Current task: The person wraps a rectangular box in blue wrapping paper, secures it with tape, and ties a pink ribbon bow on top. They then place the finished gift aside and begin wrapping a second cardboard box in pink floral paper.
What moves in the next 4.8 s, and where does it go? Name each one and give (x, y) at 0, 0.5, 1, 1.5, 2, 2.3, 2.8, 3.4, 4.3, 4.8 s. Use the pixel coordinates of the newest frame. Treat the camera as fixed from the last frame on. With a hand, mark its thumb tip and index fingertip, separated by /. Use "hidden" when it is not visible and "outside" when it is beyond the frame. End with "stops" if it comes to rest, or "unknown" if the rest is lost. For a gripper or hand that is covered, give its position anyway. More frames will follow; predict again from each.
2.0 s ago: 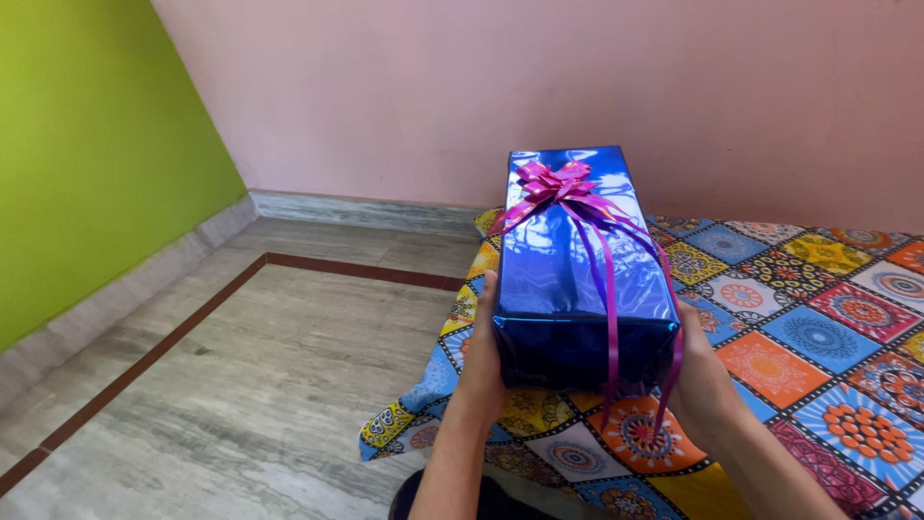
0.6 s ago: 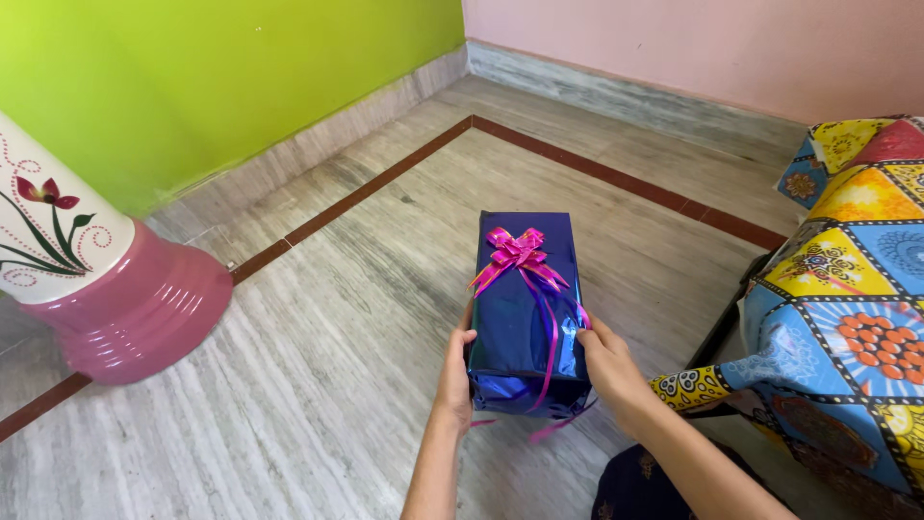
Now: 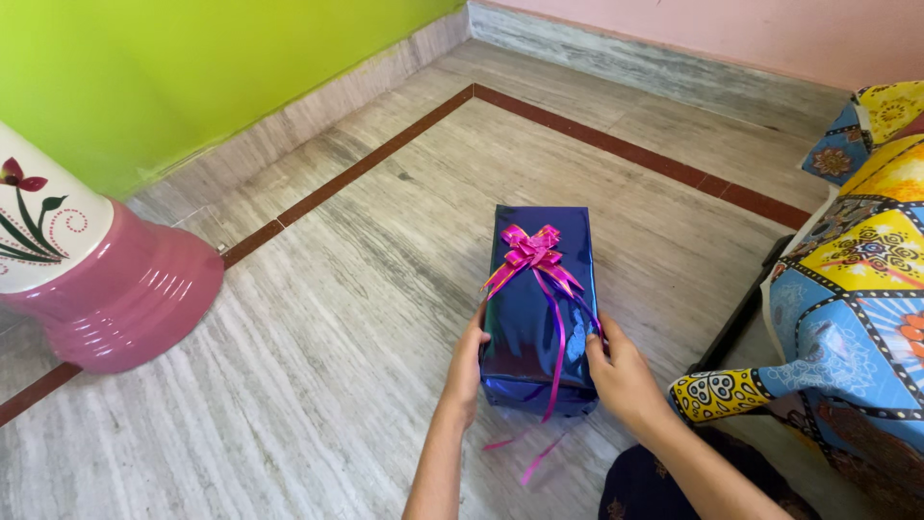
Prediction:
blue gift box with pink bow: (540, 308) (604, 317) stops
left hand: (478, 325)/(489, 300) (569, 270)/(522, 225) outside outside unknown
right hand: (591, 337)/(596, 312) (639, 306)/(651, 227) outside unknown

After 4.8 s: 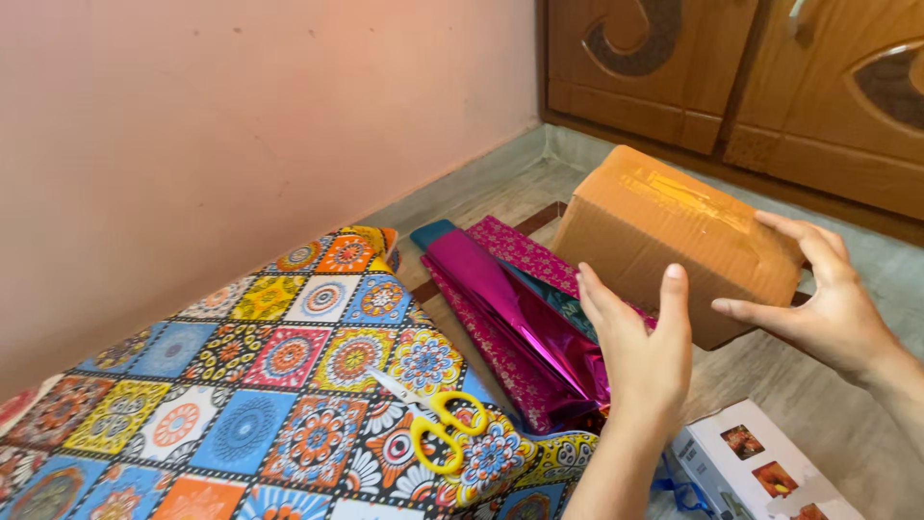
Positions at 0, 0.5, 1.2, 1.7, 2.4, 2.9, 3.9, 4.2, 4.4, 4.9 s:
brown cardboard box: (676, 243) (467, 279) (155, 411) (170, 429) (138, 441) stops
pink floral wrapping paper: (527, 260) (527, 260) (527, 260) (527, 260) (527, 260) (527, 260) (527, 260) (527, 260) (527, 260) (567, 258)
bunch of magenta, teal and gold foil sheets: (513, 318) (513, 318) (513, 318) (513, 318) (513, 318) (513, 318) (513, 318) (513, 318) (513, 318) (545, 301)
left hand: (675, 272)/(580, 265) (323, 268)/(278, 287) outside outside (120, 475)/(11, 424) (449, 351)/(383, 286) (657, 342)/(611, 307) (635, 346)/(598, 312) (613, 339)/(569, 314) (577, 341)/(540, 353)
right hand: (726, 313)/(766, 219) (551, 357)/(545, 211) (180, 466)/(181, 319) (181, 455)/(156, 366) (217, 433)/(194, 342) (466, 318)/(457, 238) (663, 324)/(677, 296) (636, 329)/(669, 291) (635, 336)/(664, 296) (624, 306)/(619, 297)

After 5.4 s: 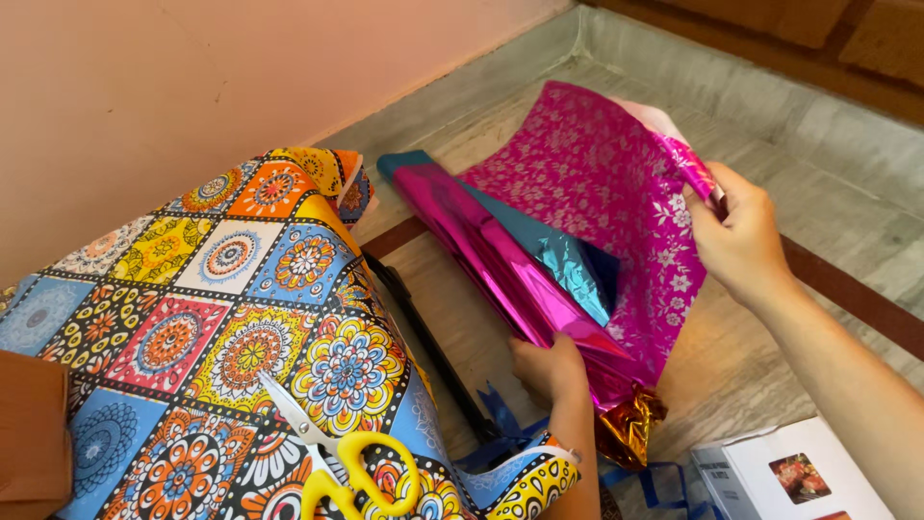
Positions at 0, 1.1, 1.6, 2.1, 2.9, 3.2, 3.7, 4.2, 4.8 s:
brown cardboard box: (32, 436) (32, 436) (32, 436) (32, 436) (9, 455) outside outside outside outside
pink floral wrapping paper: (599, 195) (493, 197) (426, 283) (113, 383) (51, 404) outside outside outside outside
bunch of magenta, teal and gold foil sheets: (520, 289) outside outside outside outside outside hidden hidden hidden
left hand: (558, 335)/(527, 339) (360, 246)/(466, 175) (126, 267)/(160, 253) outside outside outside outside outside outside/(24, 518)
right hand: (684, 191)/(675, 187) (563, 275)/(495, 202) outside outside outside outside outside outside outside

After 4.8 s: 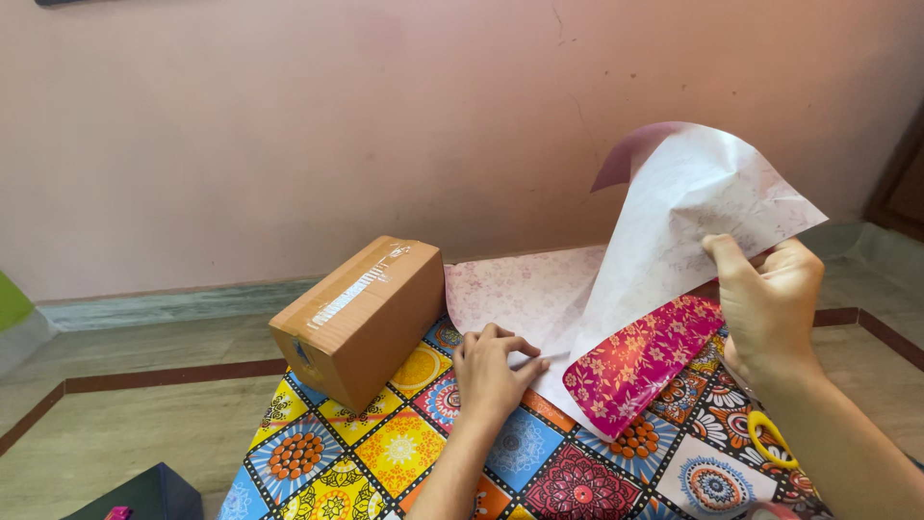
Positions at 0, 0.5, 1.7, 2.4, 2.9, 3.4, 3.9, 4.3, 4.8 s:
brown cardboard box: (360, 321) (360, 321) (360, 321) (360, 321) (360, 313) (362, 294) (436, 292) (629, 332) (658, 336)
pink floral wrapping paper: (635, 296) (677, 245) (680, 351) (661, 353) (661, 353) (661, 353) (661, 353) (661, 353) (647, 421)
left hand: (545, 366)/(533, 355) (496, 261)/(501, 265) (567, 450)/(570, 367) (375, 352)/(245, 306) (358, 366)/(270, 317) (343, 356)/(262, 305) (401, 367)/(326, 289) (532, 386)/(494, 282) (485, 334)/(445, 320)
right hand: (710, 236)/(716, 230) (731, 243)/(744, 220) (522, 488)/(538, 500) (547, 393)/(570, 333) (523, 474)/(504, 389) (526, 465)/(500, 419) (560, 437)/(561, 326) (680, 373)/(701, 253) (717, 385)/(743, 276)

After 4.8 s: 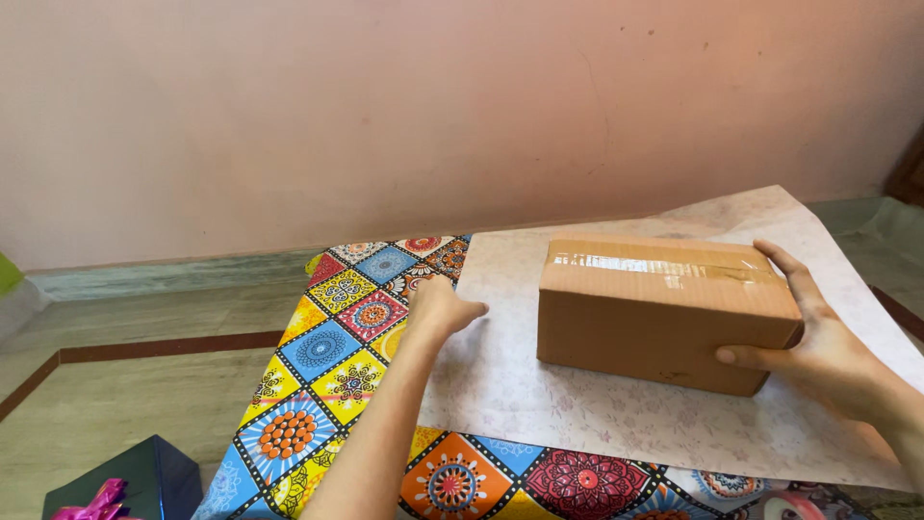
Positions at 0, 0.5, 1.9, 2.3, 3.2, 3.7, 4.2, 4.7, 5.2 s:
brown cardboard box: (664, 311) (664, 303) (528, 313) (528, 313) (533, 304) stops
pink floral wrapping paper: (650, 397) (648, 395) (521, 404) (524, 403) (519, 400) (519, 400) (519, 400) (510, 389) (503, 388)
clear tape roll with red core: (791, 508) (791, 508) (791, 508) (791, 508) (791, 508) (791, 508) (807, 516) (847, 515) (849, 505)
left hand: (483, 308)/(443, 293) (487, 295)/(447, 284) (327, 349)/(313, 334) (328, 347)/(329, 332) (449, 379)/(428, 323) (467, 392)/(429, 341) (658, 509)/(633, 468) (741, 428)/(754, 400) (764, 468)/(773, 436)
right hand: (725, 362)/(759, 247) (726, 355)/(763, 242) (753, 361)/(752, 344) (706, 314)/(715, 293) (613, 359)/(614, 332) (651, 384)/(653, 359) (788, 481)/(818, 472) (801, 492)/(796, 467) (796, 485)/(802, 468)

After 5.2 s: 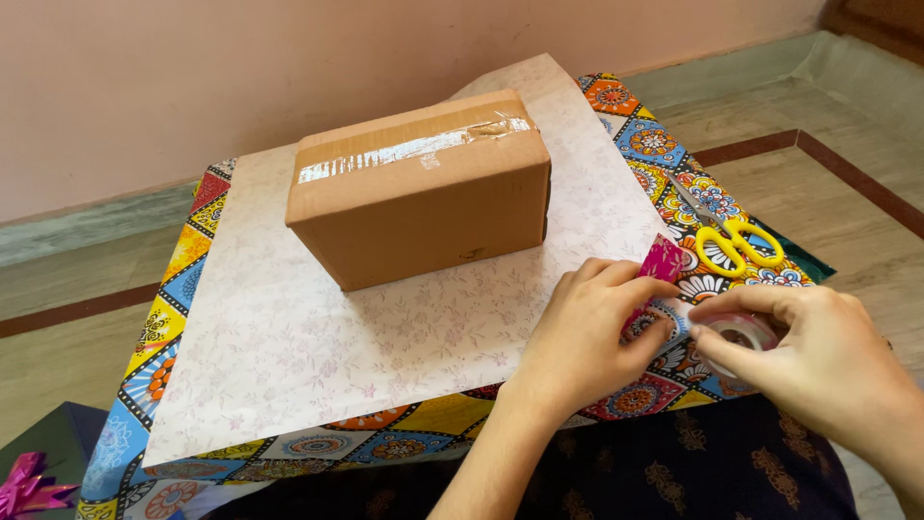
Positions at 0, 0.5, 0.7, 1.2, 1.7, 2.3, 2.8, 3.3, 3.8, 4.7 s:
clear tape roll with red core: (733, 347) (740, 329) (728, 318) (624, 293) (551, 320) (517, 294) (511, 294) (513, 299) (511, 300) (539, 335)
left hand: (663, 328)/(671, 296) (682, 304)/(673, 305) (659, 276)/(663, 288) (579, 267)/(588, 264) (523, 258)/(505, 251) (536, 319)/(524, 256) (524, 320)/(523, 267) (528, 318)/(522, 267) (535, 326)/(521, 264) (550, 330)/(542, 306)
right hand: (700, 339)/(707, 322) (723, 314)/(708, 283) (714, 306)/(705, 272) (615, 297)/(623, 264) (549, 319)/(560, 293) (549, 348)/(551, 291) (536, 283)/(530, 263) (543, 294)/(548, 269) (549, 290)/(547, 278) (565, 292)/(571, 280)

